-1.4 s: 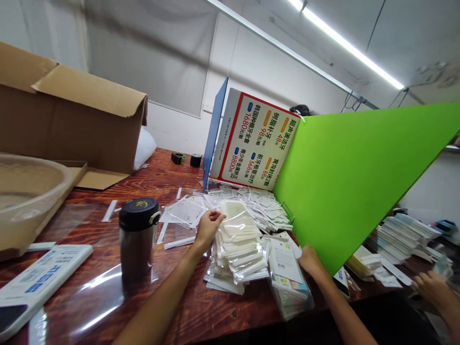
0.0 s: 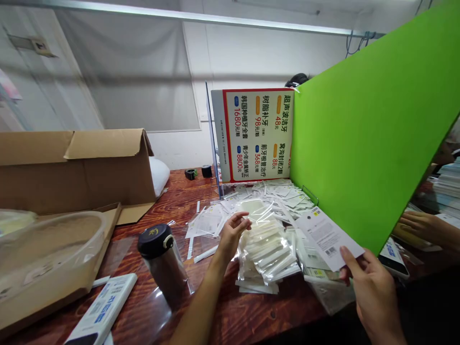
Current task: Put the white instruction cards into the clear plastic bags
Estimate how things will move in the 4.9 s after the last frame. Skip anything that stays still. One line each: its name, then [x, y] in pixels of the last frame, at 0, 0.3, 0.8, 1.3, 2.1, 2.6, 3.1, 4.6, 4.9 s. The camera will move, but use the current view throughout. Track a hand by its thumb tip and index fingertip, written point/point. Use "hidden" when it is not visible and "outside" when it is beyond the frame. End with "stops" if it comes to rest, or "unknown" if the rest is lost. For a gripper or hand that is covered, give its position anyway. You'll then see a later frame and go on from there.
white instruction card with barcode: [328, 238] [330, 250] [320, 258] [321, 291] [330, 300] [279, 288] [291, 250] hidden [318, 270]
clear plastic bag: [262, 229] [266, 237] [266, 243] [261, 254] [263, 266] [263, 249] [263, 253] [270, 260] [269, 251]
left hand: [250, 222]/[248, 215] [256, 227]/[255, 219] [256, 229]/[254, 220] [256, 237]/[258, 228] [256, 238]/[257, 232] [256, 238]/[255, 230] [251, 228]/[256, 233] [271, 260]/[278, 230] [265, 229]/[266, 223]
right hand: [337, 246]/[339, 247] [346, 257]/[344, 253] [335, 261]/[332, 257] [333, 279]/[321, 269] [347, 286]/[330, 276] [292, 282]/[285, 278] [310, 266]/[302, 249] unknown

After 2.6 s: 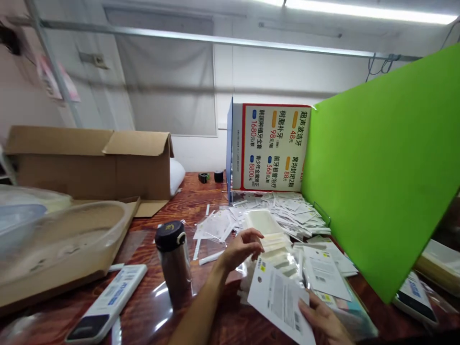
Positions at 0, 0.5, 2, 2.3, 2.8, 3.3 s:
white instruction card with barcode: [280, 301] [296, 263] hidden [322, 289] [283, 296] [291, 279]
clear plastic bag: [267, 259] [266, 263] [273, 270] [272, 261] [268, 250] [266, 270]
left hand: [261, 246]/[260, 238] [257, 235]/[261, 242] [274, 271]/[284, 241] [270, 239]/[272, 232] [264, 231]/[263, 226] [274, 246]/[279, 242]
right hand: [294, 297]/[287, 292] [314, 282]/[307, 263] unknown

